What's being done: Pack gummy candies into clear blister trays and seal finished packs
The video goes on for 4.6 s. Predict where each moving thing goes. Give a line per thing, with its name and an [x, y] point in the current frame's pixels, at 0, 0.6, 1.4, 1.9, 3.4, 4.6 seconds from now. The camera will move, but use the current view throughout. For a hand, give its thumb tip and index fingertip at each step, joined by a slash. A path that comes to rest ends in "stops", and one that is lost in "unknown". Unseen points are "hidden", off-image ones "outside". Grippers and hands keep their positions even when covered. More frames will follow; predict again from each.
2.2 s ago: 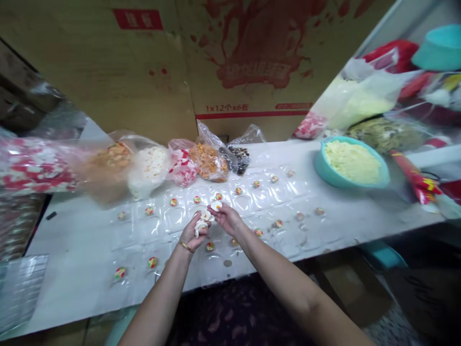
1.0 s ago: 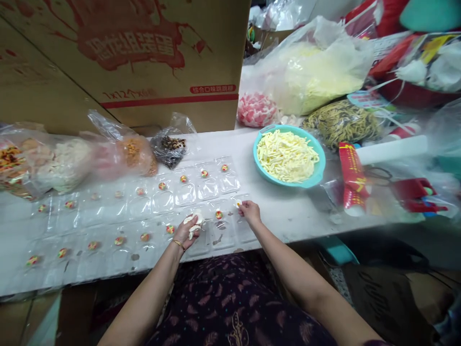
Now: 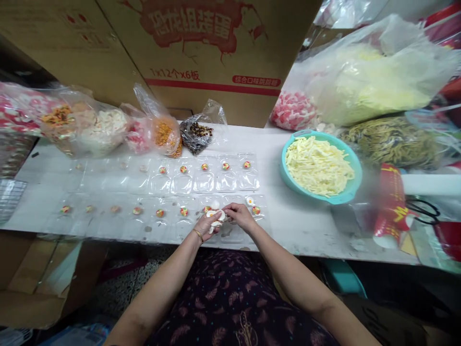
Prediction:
handful of fried-egg gummies: [215, 220] [196, 233] [177, 228] [184, 227] [175, 223] [153, 230]
left hand: [222, 212]/[220, 212] [198, 225]/[197, 223] [181, 221]/[181, 219] [187, 219]/[188, 217] [177, 218]/[180, 211] [153, 216]/[160, 218]
right hand: [223, 210]/[221, 210] [213, 204]/[213, 204] [229, 200]/[230, 199] [230, 204]/[225, 201] [197, 205]/[195, 200] [157, 218]/[158, 219]

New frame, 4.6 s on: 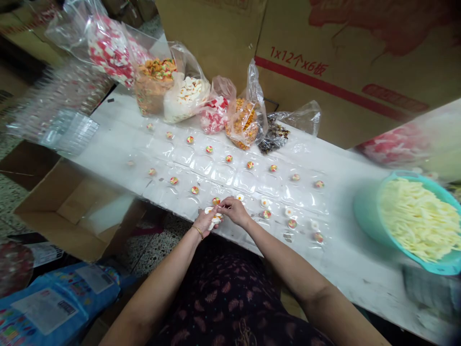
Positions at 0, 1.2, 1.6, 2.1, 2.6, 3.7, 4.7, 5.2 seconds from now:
handful of fried-egg gummies: [214, 217] [195, 218] [176, 220] [177, 204] [226, 203] [277, 205] [264, 201] [258, 200]
fried-egg gummy: hidden [202, 195] [195, 179] stops
left hand: [219, 205]/[220, 208] [204, 212]/[204, 210] [181, 211]/[182, 210] [180, 201]/[181, 193] [233, 198]/[230, 193] [285, 200]/[276, 195] [268, 197]/[265, 192] [265, 191]/[261, 192]
right hand: [220, 207]/[219, 207] [202, 194]/[202, 194] [198, 178]/[197, 177] [193, 189]/[191, 186] [261, 201]/[261, 200] [297, 189]/[290, 185] [294, 176]/[287, 172] [267, 190]/[264, 192]

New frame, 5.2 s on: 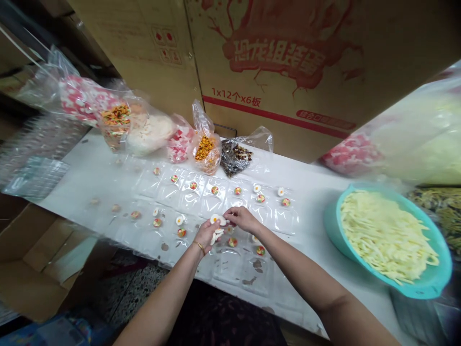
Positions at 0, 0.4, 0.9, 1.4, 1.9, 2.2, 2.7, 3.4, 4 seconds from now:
handful of fried-egg gummies: [218, 229] [204, 228] [201, 231] [189, 236] [175, 236] [182, 235] [167, 227] [130, 223] [138, 212]
fried-egg gummy: [223, 220] [241, 186] [231, 185] [233, 183] stops
fried-egg gummy: hidden hidden hidden hidden hidden hidden [175, 220] [193, 177] [190, 176]
left hand: [222, 219]/[223, 218] [207, 217]/[209, 213] [206, 221]/[208, 217] [192, 223]/[196, 222] [174, 230]/[179, 222] [183, 226]/[185, 220] [171, 217]/[170, 216] [135, 213]/[137, 211] [140, 206]/[142, 203]
right hand: [224, 217]/[223, 219] [239, 188]/[237, 188] [228, 190]/[226, 190] [216, 184]/[216, 184] [218, 184]/[214, 184] [194, 217]/[192, 214] [178, 215]/[179, 216] [195, 182]/[194, 179] [170, 185]/[172, 184]

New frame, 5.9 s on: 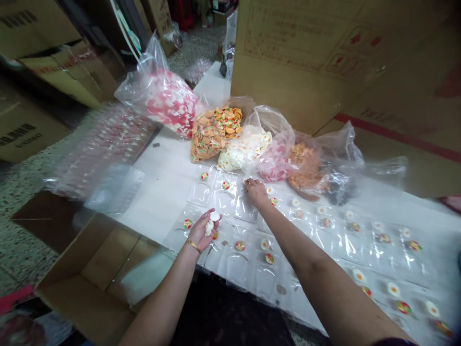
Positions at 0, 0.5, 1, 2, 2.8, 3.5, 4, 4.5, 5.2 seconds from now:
handful of fried-egg gummies: [212, 223] [206, 226] [191, 226] [172, 239] [184, 244] [170, 252] [175, 256] [181, 262] [201, 264]
fried-egg gummy: hidden [231, 190] [224, 176] stops
fried-egg gummy: hidden hidden hidden hidden [187, 237] [189, 211] stops
fried-egg gummy: hidden hidden hidden hidden hidden hidden [177, 239] [210, 224] [209, 222]
left hand: [211, 215]/[213, 210] [207, 211]/[207, 210] [191, 220]/[191, 213] [173, 227]/[174, 220] [184, 240]/[186, 223] [174, 244]/[171, 241] [183, 243]/[180, 237] [184, 245]/[187, 241] [206, 248]/[210, 243]
right hand: [250, 188]/[245, 183] [225, 194]/[223, 194] [226, 181]/[221, 182] unknown

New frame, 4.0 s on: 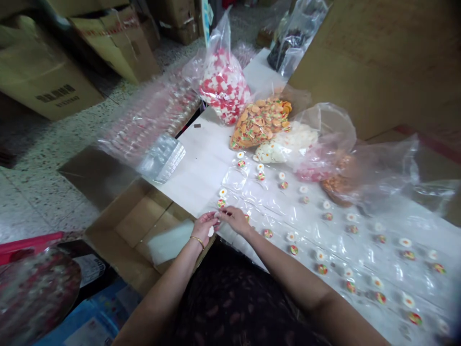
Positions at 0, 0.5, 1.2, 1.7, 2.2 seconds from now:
handful of fried-egg gummies: [212, 229] [218, 235] [235, 240] [240, 239] [246, 232]
fried-egg gummy: [218, 214] [241, 208] [234, 205] stops
fried-egg gummy: hidden hidden [242, 234] [266, 220] [265, 218]
left hand: [220, 219]/[216, 214] [221, 221]/[222, 218] [241, 228]/[244, 224] [248, 229]/[249, 225] [252, 219]/[256, 219]
right hand: [221, 211]/[220, 212] [246, 212]/[240, 209] [237, 236]/[238, 234] [267, 221]/[264, 220] [263, 229]/[258, 223]

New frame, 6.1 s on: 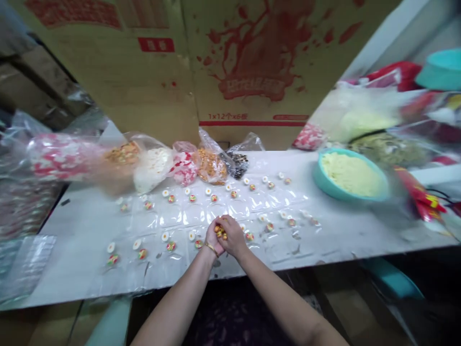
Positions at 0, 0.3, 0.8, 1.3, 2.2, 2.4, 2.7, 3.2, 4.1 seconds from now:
handful of small orange gummies: [220, 232] [234, 234] [285, 230] [300, 228] [282, 239] [283, 243] [288, 242] [294, 241] [281, 263]
left hand: [220, 216]/[227, 216] [234, 219]/[240, 214] [271, 214]/[277, 210] unknown
right hand: [217, 235]/[214, 223] [235, 239]/[228, 228] [283, 228]/[276, 218] [297, 231]/[290, 229] [317, 220]/[314, 220] [312, 226]/[310, 227] [311, 232]/[304, 232] [304, 234]/[297, 231] [288, 226]/[282, 228]

